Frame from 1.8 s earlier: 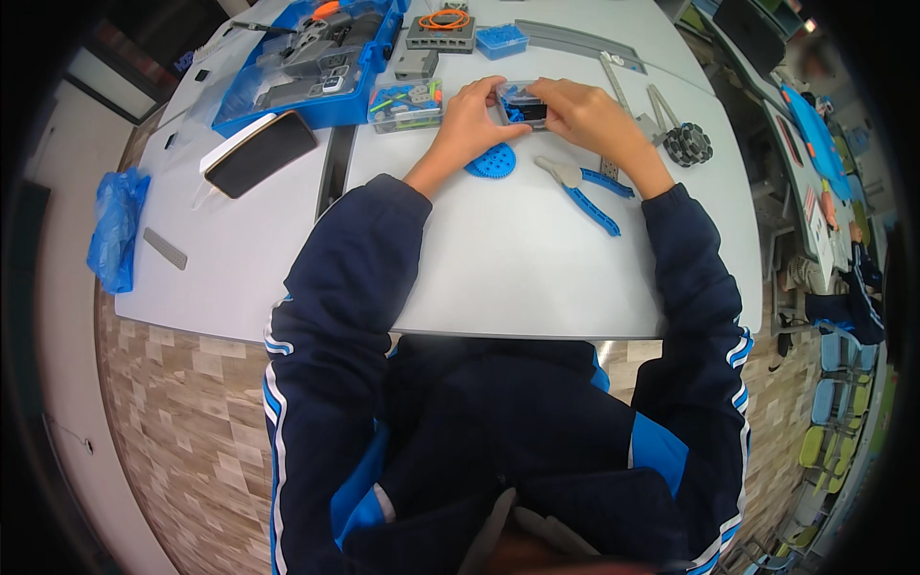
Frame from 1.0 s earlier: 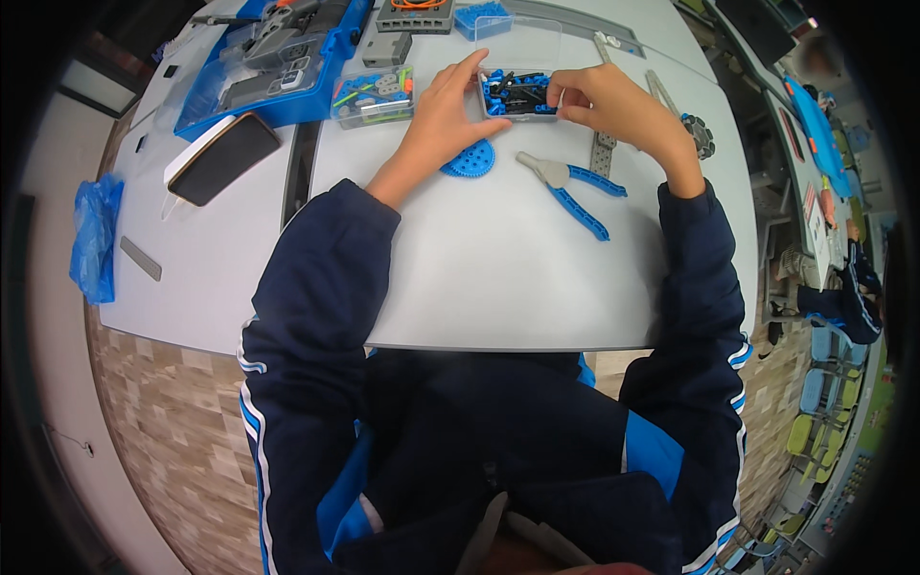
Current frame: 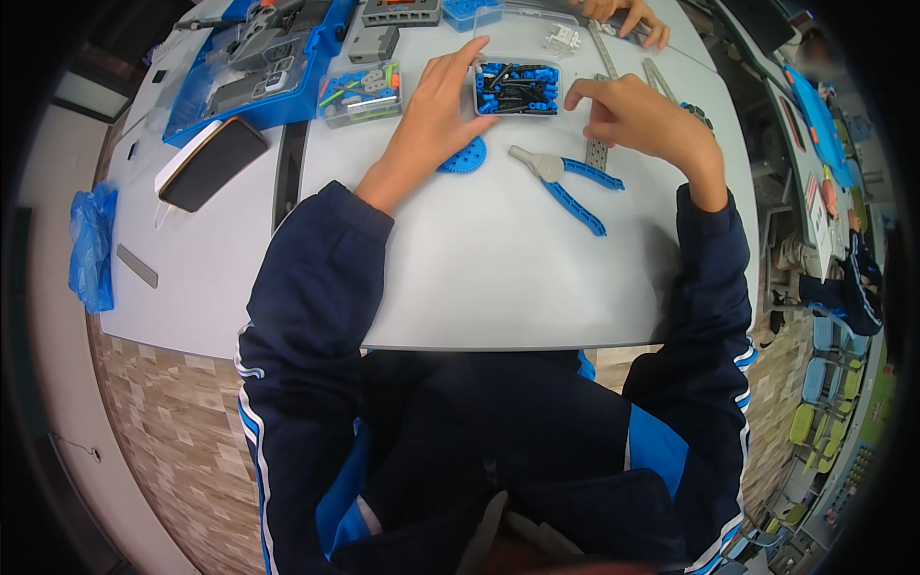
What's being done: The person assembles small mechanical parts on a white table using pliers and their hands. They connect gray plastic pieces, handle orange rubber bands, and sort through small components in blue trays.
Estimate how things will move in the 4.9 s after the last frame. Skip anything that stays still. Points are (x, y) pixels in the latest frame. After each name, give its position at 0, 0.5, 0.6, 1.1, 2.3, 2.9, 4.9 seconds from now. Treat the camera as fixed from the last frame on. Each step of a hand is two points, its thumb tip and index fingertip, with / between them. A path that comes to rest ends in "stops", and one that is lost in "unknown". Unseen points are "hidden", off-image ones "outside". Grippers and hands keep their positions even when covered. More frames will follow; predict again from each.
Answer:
left hand: (495, 119)/(491, 39) (494, 119)/(488, 39) (494, 119)/(488, 39) (497, 118)/(491, 39) (501, 119)/(491, 41) (499, 118)/(489, 40) (498, 110)/(489, 60)
right hand: (592, 128)/(575, 108) (566, 129)/(547, 102) (564, 123)/(546, 97) (526, 70)/(532, 67) (569, 75)/(543, 78) (568, 83)/(532, 66) (555, 103)/(537, 65)

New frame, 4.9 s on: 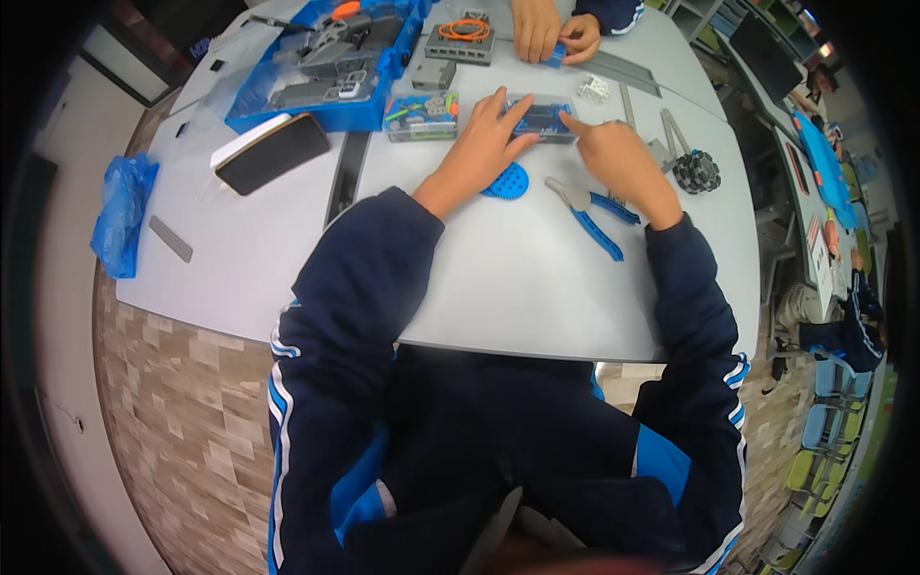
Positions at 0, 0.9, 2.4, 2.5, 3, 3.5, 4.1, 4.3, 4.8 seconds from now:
clear box of blue and black pins: (539, 119) hidden (542, 114) (541, 114) (541, 115) (542, 115) (529, 106) stops
blue-handled gray pliers: (586, 206) (586, 206) (586, 206) (586, 206) (586, 206) (586, 206) (586, 206) (586, 206) (615, 191)
gray beam assembly with wheel: (690, 167) (690, 167) (690, 167) (690, 167) (690, 167) (690, 167) (665, 158) (687, 168) (671, 138)
right hand: (585, 140)/(572, 106) (593, 29)/(579, 27) (592, 37)/(587, 42) (590, 38)/(587, 44) (565, 41)/(570, 46) (550, 26)/(555, 25) (655, 156)/(660, 142) (672, 162)/(704, 135) (631, 146)/(662, 118)

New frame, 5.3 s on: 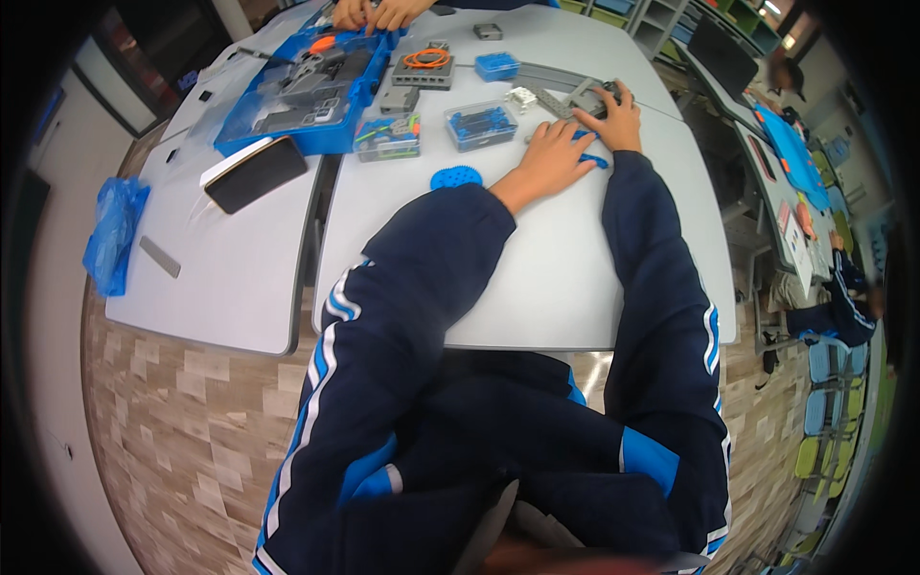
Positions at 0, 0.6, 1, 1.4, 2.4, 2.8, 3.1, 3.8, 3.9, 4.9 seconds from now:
blue-handled gray pliers: (586, 148) (545, 116) stops
blue perforated disc: (456, 178) (456, 178) (450, 172) (452, 173) (470, 196) (488, 184) (563, 82) (541, 78) stops
gray beam assembly with wheel: (597, 99) (591, 84) (584, 81) stops
gray perforated plate: (549, 101) (530, 84) stops
gray robot controller with ports: (423, 70) (423, 70) (423, 70) (423, 70) (423, 70) (423, 70) (423, 70) (420, 73) (424, 71) (455, 77)
orange rubber bands: (427, 59) (427, 59) (427, 59) (427, 59) (427, 59) (427, 59) (427, 59) (428, 59) (431, 58) (459, 61)
left hand: (592, 166)/(592, 137) (601, 155)/(609, 129) (470, 205)/(465, 170) (465, 197)/(458, 176) (481, 213)/(481, 163) (477, 205)/(475, 169) (473, 184)/(471, 166) (480, 178)/(475, 167) (479, 179)/(476, 168) (437, 133)/(432, 104)
right hand: (574, 113)/(595, 90) (579, 85)/(595, 67) (608, 112)/(615, 97) (591, 126)/(594, 113) (490, 214)/(482, 183) (508, 193)/(503, 165) (555, 86)/(572, 79) (432, 92)/(446, 47) (435, 93)/(447, 46) (485, 97)/(478, 59)

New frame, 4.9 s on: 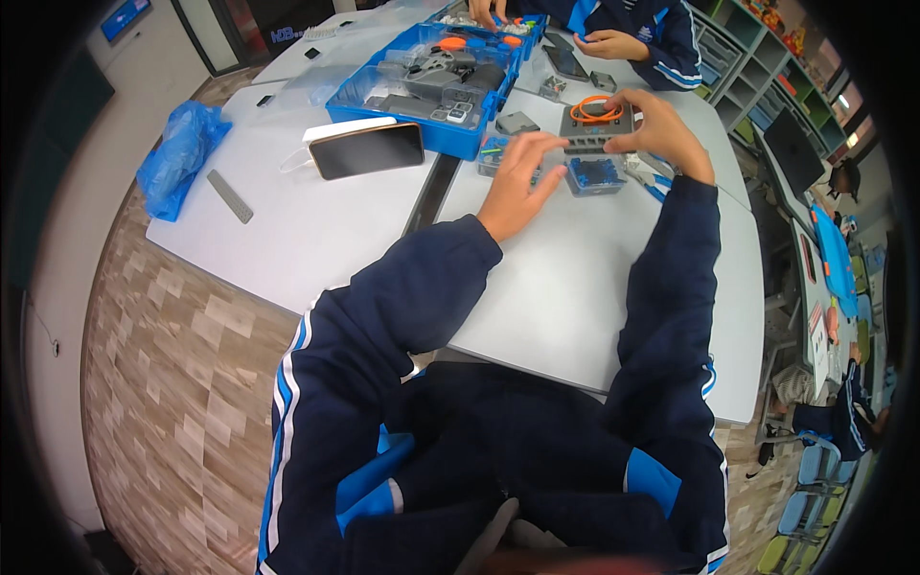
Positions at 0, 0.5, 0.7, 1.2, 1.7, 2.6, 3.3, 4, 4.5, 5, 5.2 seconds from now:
gray robot controller with ports: (598, 128) (613, 232) (662, 232) (644, 246) (443, 52) (364, 82) (408, 85) (406, 95) (403, 96) (415, 97) (413, 95)
orange rubber bands: (597, 111) (589, 215) (589, 242) (584, 239) stops
left hand: (564, 172)/(567, 143) (576, 221)/(573, 216) (574, 239)/(571, 235) (624, 275)/(634, 178) (447, 84)/(421, 41) (380, 77)/(345, 65) (394, 103)/(427, 61) (381, 112)/(426, 79) (403, 96)/(377, 73) (415, 106)/(382, 79) (414, 103)/(378, 89)
right hand: (607, 151)/(607, 112) (626, 238)/(611, 183) (674, 237)/(667, 183) (658, 268)/(645, 160) (544, 243)/(557, 158) (522, 285)/(513, 257) (519, 291)/(510, 265) (518, 293)/(509, 271) stops

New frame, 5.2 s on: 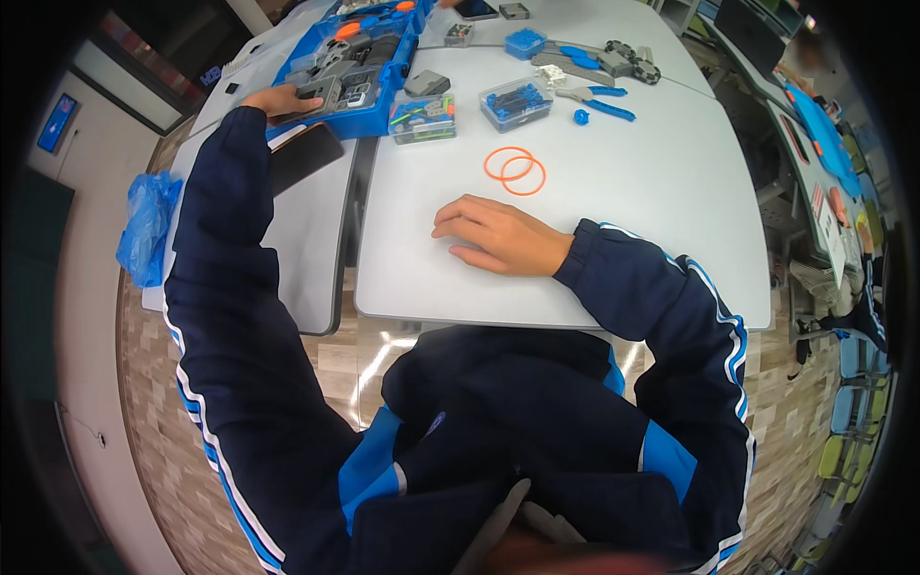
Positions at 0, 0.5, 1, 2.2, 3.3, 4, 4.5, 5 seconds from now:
blue-handled gray pliers: (591, 96) (591, 96) (591, 96) (548, 157) (542, 184) (588, 150) (588, 145) (575, 152)
small blue connector piece: (581, 116) (581, 116) (559, 116) (497, 143) hidden (486, 142) (486, 142) (522, 147)
left hand: (326, 101)/(295, 100) (334, 106)/(325, 80) (504, 177)/(510, 153) (498, 143)/(512, 142) (503, 150)/(515, 153) (480, 128)/(501, 137) (478, 126)/(501, 135) (531, 150)/(533, 141)
right hand: (462, 251)/(445, 234) (584, 120)/(587, 105) (562, 125)/(555, 110) (552, 167)/(552, 137) (542, 167)/(558, 203) (584, 158)/(601, 143) (587, 156)/(598, 131) (574, 162)/(583, 135)

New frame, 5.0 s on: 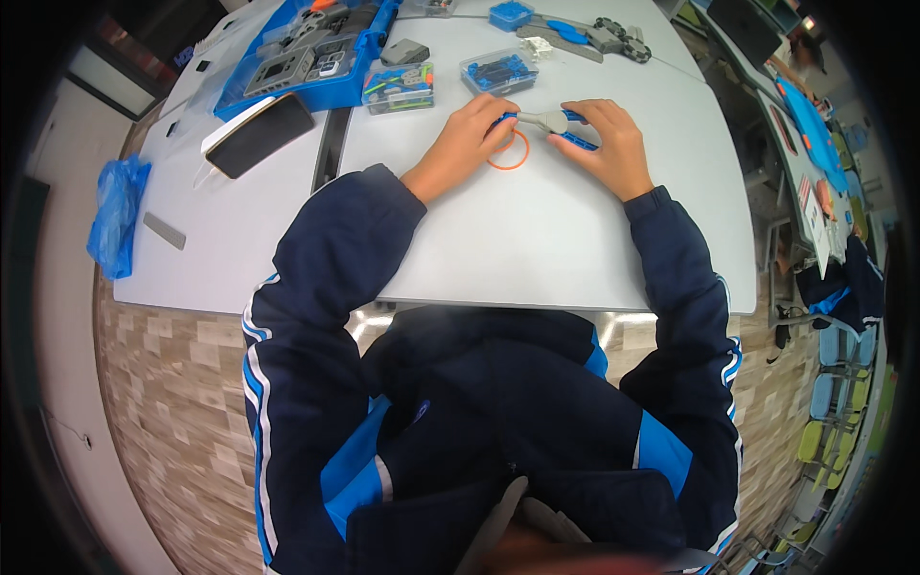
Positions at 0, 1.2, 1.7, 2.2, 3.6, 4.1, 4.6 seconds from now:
blue-handled gray pliers: (561, 125) (567, 130) (559, 132) (576, 111) (537, 135) (566, 124) (560, 131)
small blue connector piece: (505, 118) (513, 120) (507, 106) (501, 98) (492, 103) (478, 77) (496, 106)
left hand: (514, 121)/(516, 112) (523, 132)/(528, 113) (504, 109)/(512, 97) (506, 110)/(511, 87) (489, 114)/(503, 101) (485, 89)/(488, 79) (507, 111)/(510, 106)
right hand: (559, 136)/(570, 108) (563, 139)/(577, 111) (564, 122)/(581, 151) (576, 122)/(585, 128) (540, 140)/(554, 169) (568, 125)/(575, 161) (562, 143)/(576, 145)

